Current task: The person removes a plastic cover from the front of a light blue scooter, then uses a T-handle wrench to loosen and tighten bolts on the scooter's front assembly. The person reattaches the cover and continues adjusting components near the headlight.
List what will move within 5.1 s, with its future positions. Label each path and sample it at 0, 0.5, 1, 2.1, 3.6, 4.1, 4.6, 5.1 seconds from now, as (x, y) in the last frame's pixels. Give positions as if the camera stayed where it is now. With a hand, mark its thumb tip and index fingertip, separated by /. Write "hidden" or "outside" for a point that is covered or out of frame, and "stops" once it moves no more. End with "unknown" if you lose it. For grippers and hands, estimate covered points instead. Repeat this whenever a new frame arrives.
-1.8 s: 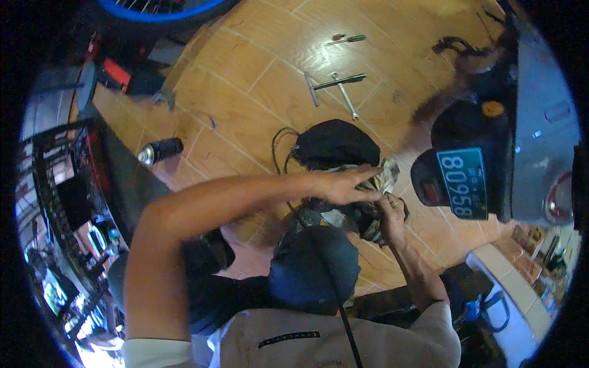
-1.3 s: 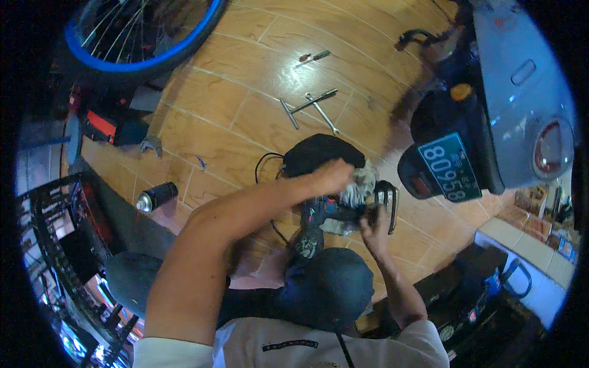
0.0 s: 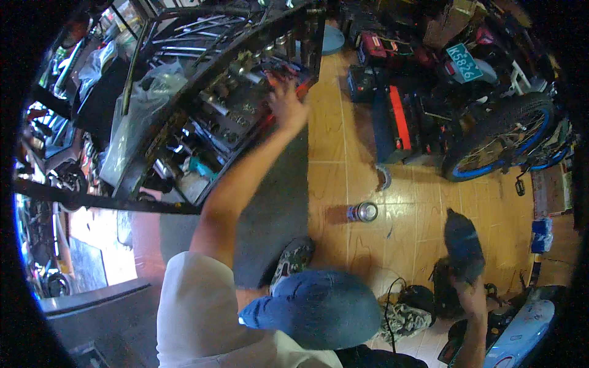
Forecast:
dark cordless impact wrench: (463, 248) (359, 159) (300, 131) hidden hidden hidden hidden hidden
left hand: (314, 99)/(301, 87) (290, 80)/(284, 76) (245, 99)/(248, 97) (406, 167)/(410, 147) (425, 271)/(423, 267) (494, 265)/(508, 244) (531, 241)/(560, 199) (524, 139)/(532, 86)
right hand: (454, 281)/(460, 263) (377, 188)/(370, 153) (321, 147)/(301, 112) (436, 290)/(442, 288) (426, 280)/(433, 276) (438, 287)/(440, 285) (430, 293)/(431, 291) (418, 298)/(423, 296)

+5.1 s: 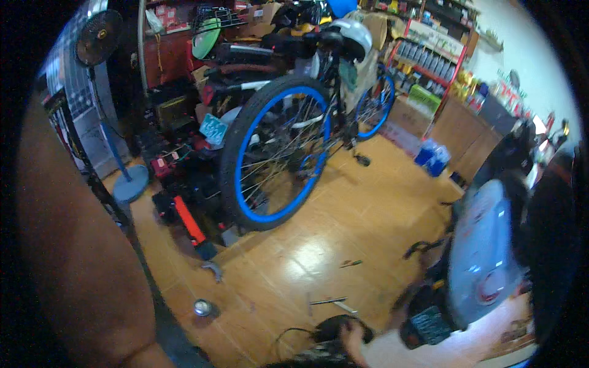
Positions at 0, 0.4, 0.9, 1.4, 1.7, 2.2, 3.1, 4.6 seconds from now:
green-handled screwdriver: (353, 264) (353, 264) (353, 264) (354, 255) (349, 256) (332, 296) hidden (324, 333)
small red-handled tool: (346, 262) (346, 262) (346, 262) (347, 258) hidden hidden (337, 333) (399, 356)
left hand: (140, 211)/(113, 175) (115, 250)/(81, 211) (291, 267)/(296, 222) (279, 300)/(271, 277) (287, 306)/(281, 286) (296, 313)/(293, 298) (312, 312)/(313, 308) (359, 327)/(367, 312)
right hand: (342, 326)/(347, 320) (347, 321)/(349, 314) (356, 266)/(357, 260) (350, 258)/(354, 254) (344, 257)/(347, 257) (327, 300)/(329, 297) (332, 337)/(333, 332) (393, 353)/(391, 350)

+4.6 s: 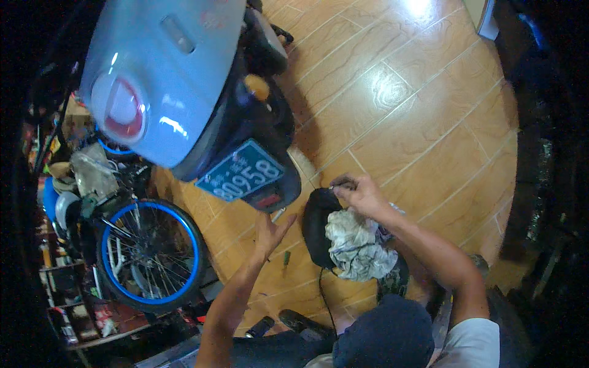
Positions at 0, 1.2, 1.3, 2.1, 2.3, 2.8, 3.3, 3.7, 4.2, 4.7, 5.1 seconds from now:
small red-handled tool: (342, 186) (308, 123) (303, 124) (278, 122) (287, 130) (308, 170) (289, 133) (282, 131) stops
left hand: (290, 218)/(277, 200) (274, 182)/(263, 180) (232, 212)/(232, 202) (258, 178)/(262, 171) (254, 170)/(266, 161) (286, 174)/(299, 168) (281, 175)/(281, 175) (259, 173)/(262, 171) (262, 170)/(266, 169) stops
right hand: (335, 191)/(335, 186) (310, 118)/(307, 120) (305, 118)/(303, 118) (283, 122)/(282, 117) (286, 127)/(285, 124) (310, 175)/(308, 157) (288, 134)/(284, 125) (289, 130)/(288, 127) (289, 128)/(289, 123) (283, 126)/(286, 124) (286, 129)/(286, 122)

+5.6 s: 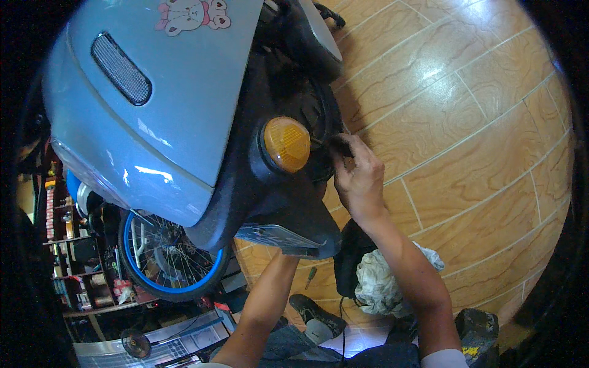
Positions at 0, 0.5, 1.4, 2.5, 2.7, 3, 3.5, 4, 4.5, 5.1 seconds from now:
small red-handled tool: (331, 146) (331, 146) (330, 147) (355, 157) (346, 153) hidden hidden hidden hidden hidden
right hand: (336, 150)/(337, 138) (335, 148)/(336, 140) (332, 153)/(335, 144) (343, 155)/(347, 151) (345, 149)/(342, 147) (322, 153)/(318, 145) (348, 151)/(337, 144) (349, 130)/(343, 119) (342, 257)/(338, 239) (247, 284)/(233, 272)

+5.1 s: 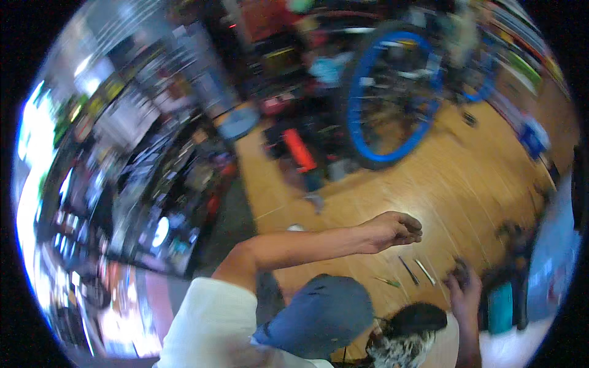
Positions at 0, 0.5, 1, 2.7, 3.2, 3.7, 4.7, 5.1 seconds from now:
T-handle socket wrench: (409, 270) (409, 270) (409, 270) (399, 262) (407, 266) (380, 236) (398, 228) (404, 216)
silver combination spanner: (425, 271) (425, 271) (425, 271) (425, 271) (414, 266) (395, 248) (408, 227) (411, 220)
green-handled screwdriver: (388, 282) (388, 282) (388, 282) (388, 282) (387, 279) (378, 255) hidden hidden
left hand: (410, 230)/(417, 227) (188, 212)/(193, 213) (318, 221)/(324, 220) (255, 202)/(252, 194) (368, 282)/(373, 276) (372, 245)/(375, 252) (65, 237)/(66, 235) (85, 249)/(85, 252)
right hand: (451, 277)/(456, 259) (425, 265)/(427, 255) (362, 230)/(364, 205) (409, 274)/(411, 271) (408, 279)/(412, 274) (368, 261)/(371, 252) (384, 251)/(384, 251) (386, 241)/(386, 236)

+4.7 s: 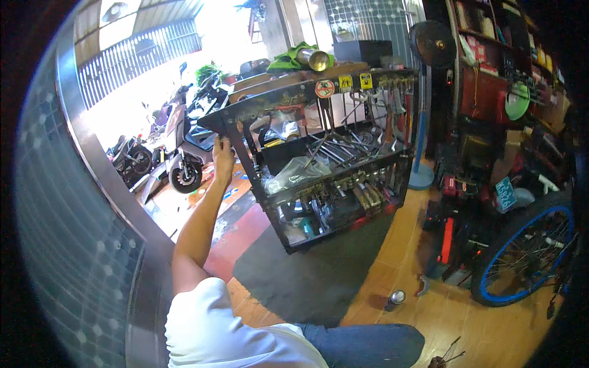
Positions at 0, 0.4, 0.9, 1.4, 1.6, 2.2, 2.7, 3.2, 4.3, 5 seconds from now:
T-handle socket wrench: (448, 352) (461, 348) (473, 198) (264, 44) (243, 39) hidden hidden hidden hidden hidden
silver combination spanner: (455, 357) (464, 353) (463, 198) (262, 42) hidden hidden hidden hidden hidden hidden
aerosol spray can: (395, 300) (395, 300) (395, 300) (395, 300) (395, 300) (395, 300) (395, 298) (450, 156) hidden hidden
curved metal brake shoe: (424, 286) (424, 286) (424, 286) (424, 286) (424, 286) (424, 286) (424, 286) (424, 286) (424, 286) (414, 294)
left hand: (224, 137)/(224, 135) (236, 162)/(231, 162) (450, 228)/(461, 215) (274, 40)/(281, 50) (249, 39)/(249, 44) (268, 58)/(265, 54) (395, 301)/(404, 288) (433, 177)/(442, 159) (420, 276)/(428, 271) (410, 285)/(419, 287)
right hand: (425, 359)/(424, 359) (436, 354)/(439, 351) (457, 232)/(472, 224) (450, 244)/(461, 234) (462, 281)/(467, 277) outside/(447, 367) outside outside outside outside

